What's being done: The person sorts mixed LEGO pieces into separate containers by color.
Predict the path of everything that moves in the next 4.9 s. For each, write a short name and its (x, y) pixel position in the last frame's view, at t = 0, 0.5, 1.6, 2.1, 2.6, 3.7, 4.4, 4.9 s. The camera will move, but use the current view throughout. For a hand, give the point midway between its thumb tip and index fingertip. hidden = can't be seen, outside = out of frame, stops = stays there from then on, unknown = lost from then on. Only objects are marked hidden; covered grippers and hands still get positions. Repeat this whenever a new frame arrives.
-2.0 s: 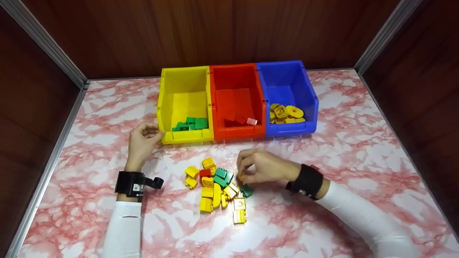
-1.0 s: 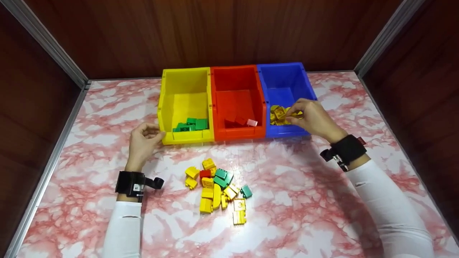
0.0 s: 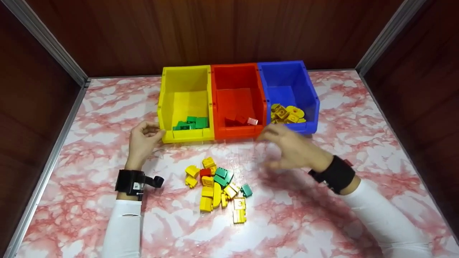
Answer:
green brick: (246, 190) (245, 190) (226, 149) (201, 126) (197, 125) hidden hidden hidden
left hand: (167, 126) (167, 126) (166, 126) (167, 126) (167, 126) (167, 126) (165, 125) (186, 131)
right hand: (264, 151) (250, 191) (224, 152) (202, 126) (200, 125) (318, 102) (319, 112) (319, 113)

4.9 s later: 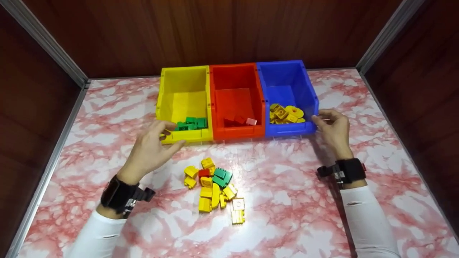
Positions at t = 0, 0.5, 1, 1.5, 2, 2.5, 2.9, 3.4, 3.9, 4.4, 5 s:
red brick: (204, 172) (205, 172) (206, 171) (217, 144) hidden hidden hidden hidden hidden hidden hidden
green brick: (220, 173) (220, 173) (220, 173) (220, 173) (220, 173) (220, 173) (220, 173) (220, 173) (227, 172) (210, 147) (191, 118)
left hand: (184, 132) (212, 161) (213, 172) (226, 147) (242, 117) (241, 116) (243, 116) (244, 148) (232, 171) (227, 163) (200, 118)

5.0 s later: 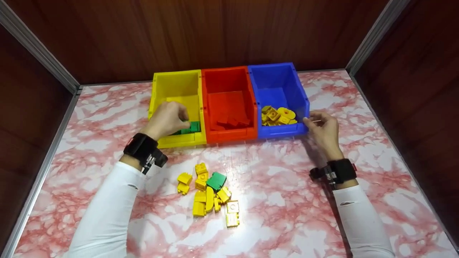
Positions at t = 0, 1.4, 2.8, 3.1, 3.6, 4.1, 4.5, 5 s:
green brick: (219, 178) (219, 178) (219, 180) (219, 179) (210, 141) (184, 116) (184, 121) (184, 122)
left hand: (192, 122) (226, 151) (229, 174) (232, 173) (216, 145) (190, 117) (192, 120) (208, 138)

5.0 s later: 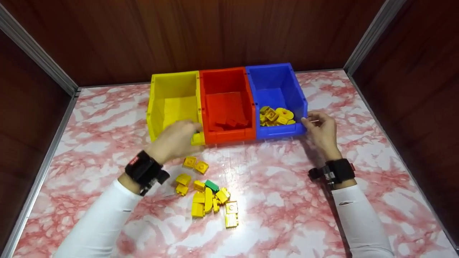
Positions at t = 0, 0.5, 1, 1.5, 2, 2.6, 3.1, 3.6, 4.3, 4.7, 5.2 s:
square yellow brick: (202, 167) (205, 167) (214, 165) (248, 148) (276, 122) hidden hidden hidden hidden hidden hidden
square yellow brick: (190, 162) (190, 162) (190, 162) (190, 162) (190, 162) (190, 162) (190, 162) (190, 162) (195, 162) (224, 151) (262, 132)
left hand: (206, 139) (210, 164) (220, 165) (254, 147) (279, 122) (283, 118) (259, 128) (209, 159) (201, 166) (233, 156) (272, 136)

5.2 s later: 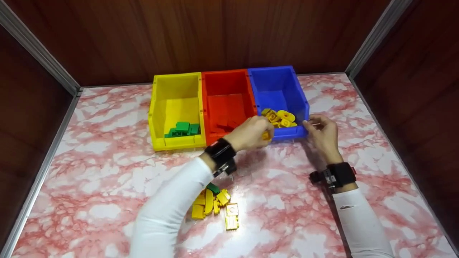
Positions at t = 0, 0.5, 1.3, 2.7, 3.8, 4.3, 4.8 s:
yellow brick: (223, 198) (223, 198) (223, 198) (228, 201) (280, 131) hidden hidden
left hand: (274, 139) (280, 121) (282, 126) (238, 195) (284, 136) (284, 119) (285, 127)

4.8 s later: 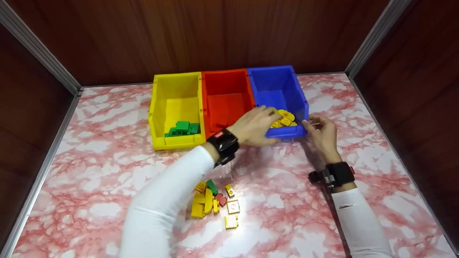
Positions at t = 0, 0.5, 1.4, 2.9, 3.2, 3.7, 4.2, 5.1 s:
left hand: (284, 127) (256, 175) (238, 190) (284, 119) (284, 120) (253, 157) (226, 185) (221, 186)

